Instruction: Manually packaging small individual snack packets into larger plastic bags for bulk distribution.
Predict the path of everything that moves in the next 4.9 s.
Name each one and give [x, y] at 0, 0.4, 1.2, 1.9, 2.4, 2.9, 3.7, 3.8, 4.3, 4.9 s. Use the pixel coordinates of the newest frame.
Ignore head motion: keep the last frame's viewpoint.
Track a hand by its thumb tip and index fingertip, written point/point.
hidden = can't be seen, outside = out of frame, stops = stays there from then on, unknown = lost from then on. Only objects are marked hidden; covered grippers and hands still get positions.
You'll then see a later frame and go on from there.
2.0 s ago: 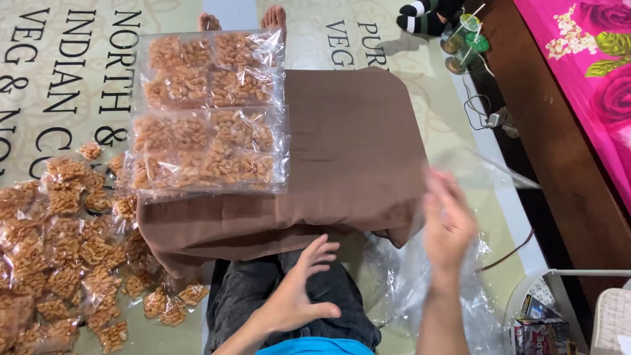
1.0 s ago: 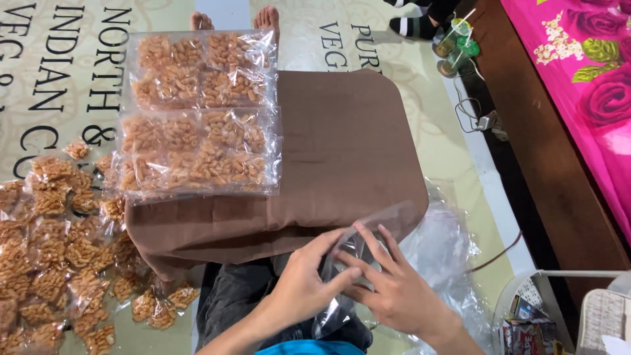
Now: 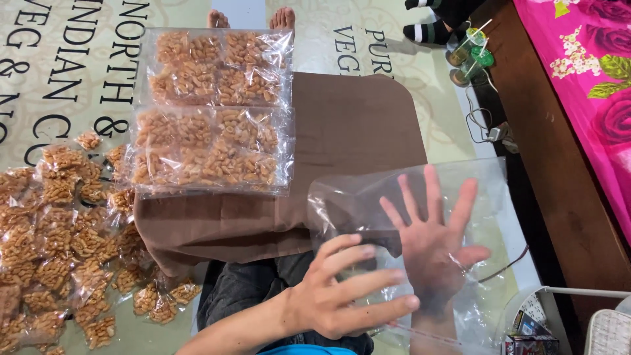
large clear plastic bag: [414, 237] [427, 179] [384, 200] [395, 187] [384, 164] [405, 122] [366, 154] [368, 151] [340, 153] [344, 161]
left hand: [399, 307]/[413, 301] [352, 244]/[350, 233] [310, 202]/[324, 202] [339, 212]/[337, 198] [361, 184]/[345, 186] [414, 205]/[417, 198] [355, 235]/[353, 204] [346, 231]/[347, 207] [309, 264]/[310, 236] [121, 234]/[107, 209]
right hand: [482, 254]/[469, 182] [457, 193]/[476, 134] [419, 183]/[450, 170] [476, 151]/[489, 135] [461, 142]/[466, 138] [413, 272]/[412, 211] [371, 224]/[378, 217] [368, 222]/[377, 216] [376, 228]/[377, 228] [305, 292]/[301, 285]

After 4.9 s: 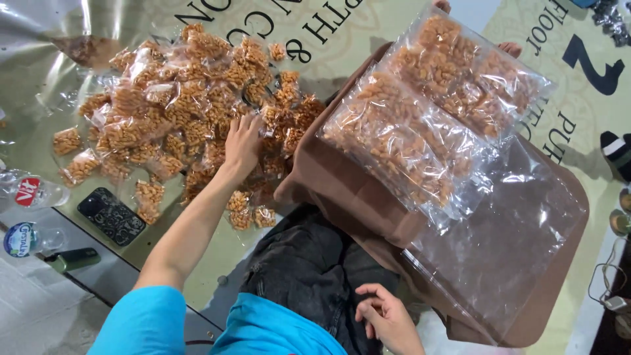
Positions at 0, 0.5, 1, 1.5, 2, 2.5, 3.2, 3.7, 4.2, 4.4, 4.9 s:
small packet of orange snacks: hidden [263, 126] [283, 183] [325, 270] [354, 275] [355, 272] [361, 284] [372, 310] [452, 332] [458, 333] [473, 313]
left hand: [254, 139]/[261, 113] [261, 128]/[266, 118] [272, 201]/[281, 182] [298, 262]/[311, 246] [344, 278]/[353, 262] [342, 273]/[340, 282] [350, 284]/[355, 278] [362, 291]/[371, 289] [443, 286]/[471, 280] [443, 277]/[458, 273] [457, 286]/[457, 276]
right hand: [361, 305]/[357, 294] [360, 301]/[356, 289] [315, 278]/[326, 235] [320, 280]/[318, 260] [353, 283]/[349, 269] [362, 289]/[352, 289] [365, 297]/[381, 285] [372, 322]/[380, 304] [456, 343]/[457, 326] [465, 344]/[467, 327] [485, 318]/[476, 303]

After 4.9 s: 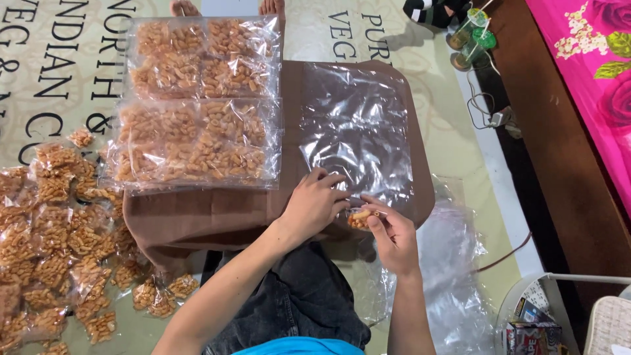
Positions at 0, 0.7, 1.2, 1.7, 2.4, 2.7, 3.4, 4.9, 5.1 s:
large clear plastic bag: [356, 138] [358, 121] [353, 121] [351, 131] [378, 137] [372, 130] [364, 127] stops
small packet of orange snacks: [361, 218] [371, 190] [358, 167] [347, 146] [343, 125] [337, 121] [343, 115] [327, 109] [329, 116]
left hand: [348, 205]/[345, 196] [368, 172]/[368, 160] [366, 168]/[366, 158] [373, 174]/[373, 165] [392, 191]/[379, 154] [346, 188]/[330, 152] [327, 189]/[339, 151] [343, 162]/[311, 136] [333, 143]/[309, 131]
right hand: [367, 215]/[361, 207] [370, 180]/[371, 175] [368, 181]/[370, 179] [347, 150]/[346, 150] [346, 111]/[356, 111] [345, 114]/[351, 113] [352, 104]/[360, 106] [321, 120]/[326, 102] [324, 121]/[330, 111]

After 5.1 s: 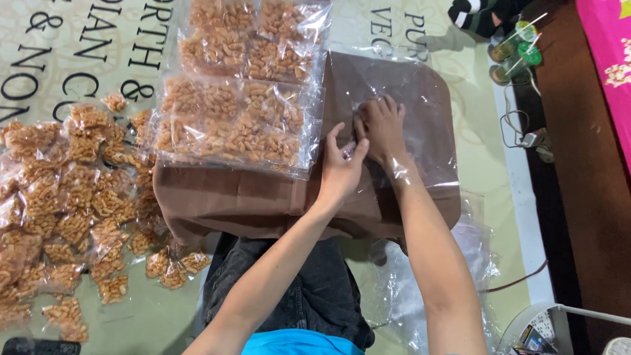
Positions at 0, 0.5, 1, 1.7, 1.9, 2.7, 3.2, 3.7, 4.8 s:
large clear plastic bag: [394, 126] [391, 133] [392, 136] [400, 138] stops
small packet of orange snacks: [361, 114] [369, 149] [379, 189] [404, 217] [396, 215] [387, 216] [377, 214] [377, 223] [388, 233]
left hand: [366, 143]/[341, 127] [364, 126]/[348, 109] [366, 122]/[347, 104] [396, 206]/[400, 176] [395, 208]/[396, 194] [391, 205]/[391, 201] [386, 204]/[380, 192] [386, 205]/[388, 205] [395, 221]/[392, 207]
right hand: [356, 119]/[362, 110] [368, 150]/[367, 134] [386, 186]/[376, 181] [432, 213]/[430, 212] [420, 208]/[416, 205] [390, 206]/[387, 200] [388, 210]/[386, 204] [400, 213]/[397, 209] [411, 221]/[410, 215]

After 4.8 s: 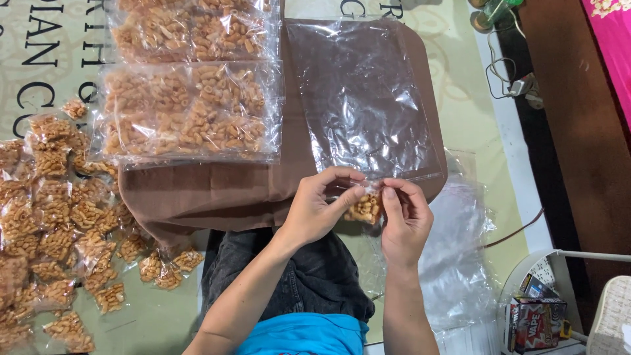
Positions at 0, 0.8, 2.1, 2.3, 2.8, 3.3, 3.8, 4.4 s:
small packet of orange snacks: [364, 205] [353, 196] [348, 191] [353, 195] [365, 198] [364, 198] [361, 199] [358, 199]
left hand: [367, 192]/[363, 178] [348, 180]/[349, 174] [349, 184]/[348, 190] [358, 200]/[355, 190] [357, 215]/[368, 199] [359, 206]/[366, 199] [353, 201]/[362, 195] [352, 203]/[360, 193]
right hand: [387, 190]/[385, 184] [373, 191]/[376, 196] [342, 183]/[347, 176] [347, 192]/[352, 179] [362, 200]/[367, 190] [363, 199]/[371, 190] [359, 197]/[361, 194] [359, 194]/[358, 195]

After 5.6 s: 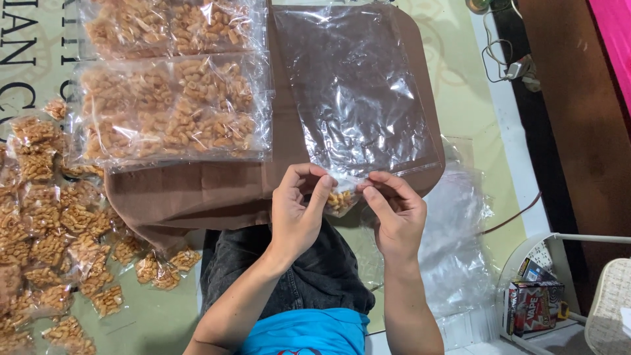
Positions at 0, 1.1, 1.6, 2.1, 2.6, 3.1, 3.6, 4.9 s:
small packet of orange snacks: [342, 198] [343, 206] [342, 209] [356, 197] [345, 191] [341, 189] [341, 186] [344, 192]
left hand: [330, 178]/[327, 175] [347, 194]/[348, 194] [344, 187]/[347, 192] [345, 186]/[347, 182] [339, 182]/[338, 179] [337, 196]/[343, 189] [332, 194]/[338, 187] [338, 189]/[343, 184]
right hand: [368, 190]/[373, 178] [352, 194]/[351, 193] [349, 186]/[347, 188] [386, 178]/[385, 182] [345, 192]/[347, 199] [342, 184]/[341, 186] [337, 181]/[338, 187] [345, 182]/[347, 185]

